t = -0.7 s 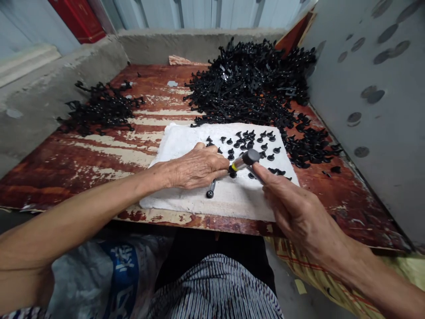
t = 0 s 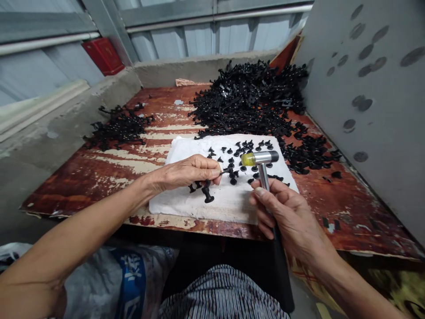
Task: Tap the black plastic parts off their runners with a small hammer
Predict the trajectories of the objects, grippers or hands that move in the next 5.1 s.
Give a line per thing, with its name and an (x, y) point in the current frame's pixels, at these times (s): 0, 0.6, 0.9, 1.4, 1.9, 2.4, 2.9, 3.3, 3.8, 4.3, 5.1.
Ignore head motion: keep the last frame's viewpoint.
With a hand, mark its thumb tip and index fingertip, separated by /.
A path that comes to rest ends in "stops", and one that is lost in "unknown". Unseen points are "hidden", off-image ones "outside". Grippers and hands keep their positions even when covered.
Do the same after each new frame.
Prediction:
small hammer with yellow tip and black handle: (270, 206) (265, 206) (255, 210) (277, 220) (278, 220) (277, 222) stops
branched black plastic runner: (207, 186) (225, 185) (214, 187) (211, 178) (212, 176) (212, 177) (212, 180) (212, 182) (210, 175) stops
left hand: (224, 175)/(215, 187) (213, 175)/(207, 167) (227, 188)/(218, 193) (221, 173)/(217, 175) (221, 173)/(220, 175) (222, 173)/(220, 175) (222, 175)/(219, 177) (222, 177)/(217, 178) (220, 168)/(215, 169) (221, 170)/(216, 170) (220, 170)/(219, 171)
right hand: (254, 187)/(254, 189) (251, 183)/(252, 187) (240, 189)/(241, 193) (266, 204)/(264, 200) (266, 203)/(264, 199) (266, 203)/(264, 199) (265, 203)/(263, 199) stops

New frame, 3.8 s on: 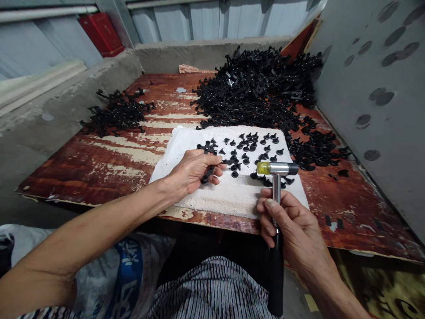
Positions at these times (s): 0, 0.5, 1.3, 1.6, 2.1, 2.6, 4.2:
small hammer with yellow tip and black handle: (277, 218) (277, 217) (277, 216) (276, 216) (267, 176) (267, 172) (321, 178)
left hand: (222, 159)/(217, 160) (222, 161)/(218, 160) (222, 161)/(221, 162) (222, 161)/(216, 159) (223, 160)/(219, 159) (224, 160)/(220, 160) (205, 120)/(213, 119)
right hand: (265, 197)/(262, 194) (265, 198)/(261, 194) (266, 197)/(263, 193) (266, 198)/(260, 195) (266, 181)/(250, 152) (268, 181)/(254, 147) (318, 168)/(315, 171)

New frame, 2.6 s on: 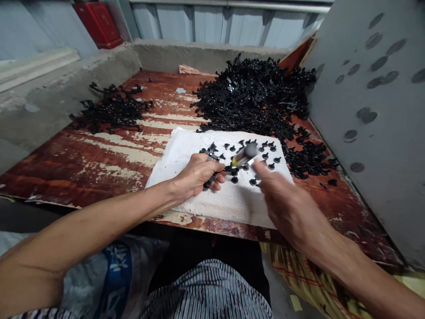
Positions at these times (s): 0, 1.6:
small hammer with yellow tip and black handle: (269, 182) (316, 188)
left hand: (225, 166)/(222, 166) (206, 124)/(214, 124)
right hand: (269, 190)/(257, 157) (314, 179)/(310, 181)

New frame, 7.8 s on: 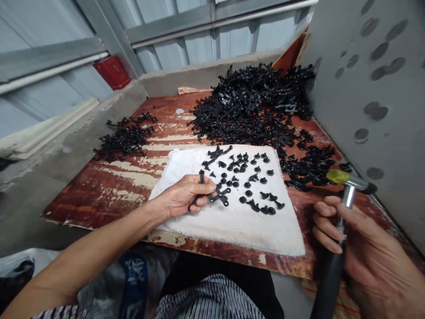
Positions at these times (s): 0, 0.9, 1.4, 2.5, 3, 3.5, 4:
small hammer with yellow tip and black handle: (341, 230) (334, 233) (334, 236) (254, 215) (251, 216) (254, 215) (251, 219)
left hand: (220, 187)/(212, 187) (214, 193)/(209, 192) (213, 193)/(210, 193) (215, 191)/(211, 191) (214, 196)/(207, 193) stops
right hand: (333, 208)/(330, 202) (322, 205)/(325, 203) (322, 206)/(326, 204) (258, 231)/(236, 194) (260, 229)/(230, 194) (260, 223)/(236, 194) (263, 231)/(234, 197)

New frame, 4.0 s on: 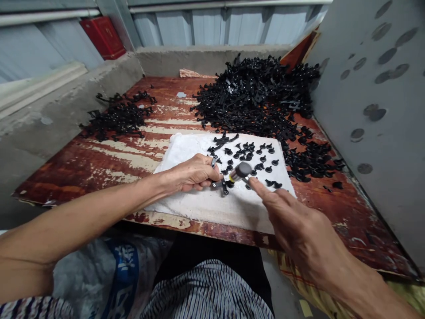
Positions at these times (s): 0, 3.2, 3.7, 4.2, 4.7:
small hammer with yellow tip and black handle: (268, 199) hidden (293, 210) (277, 206) (319, 220)
branched black plastic runner: (218, 181) (241, 200) (251, 186) (245, 200) (248, 190)
left hand: (221, 179)/(216, 172) (247, 188)/(235, 194) (253, 175)/(249, 183) (248, 195)/(242, 188) (249, 179)/(249, 188)

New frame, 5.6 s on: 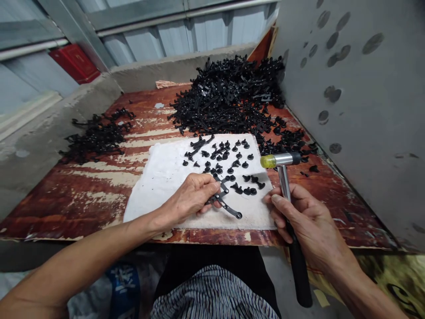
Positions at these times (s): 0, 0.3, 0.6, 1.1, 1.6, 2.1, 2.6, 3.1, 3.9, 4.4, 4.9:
small hammer with yellow tip and black handle: (288, 211) (288, 210) (289, 209) (289, 208) (288, 208) (287, 208) (267, 188) (273, 192) (284, 200) (272, 199) (262, 199)
branched black plastic runner: (220, 196) (226, 191) (227, 189) (227, 190) (226, 190) (224, 188) (221, 188) (222, 189) (195, 178) (184, 172) (198, 177)
left hand: (223, 182)/(219, 194) (228, 178)/(226, 188) (228, 177)/(226, 186) (227, 177)/(225, 187) (226, 178)/(226, 187) (224, 177)/(222, 184) (223, 176)/(221, 184) (224, 177)/(221, 185) (203, 167)/(197, 168) (194, 166)/(183, 162) (207, 177)/(198, 174)
right hand: (269, 192)/(271, 195) (270, 191)/(271, 194) (271, 193)/(272, 195) (270, 193)/(272, 195) (270, 192)/(272, 195) (271, 192)/(268, 196) (273, 194)/(253, 164) unknown

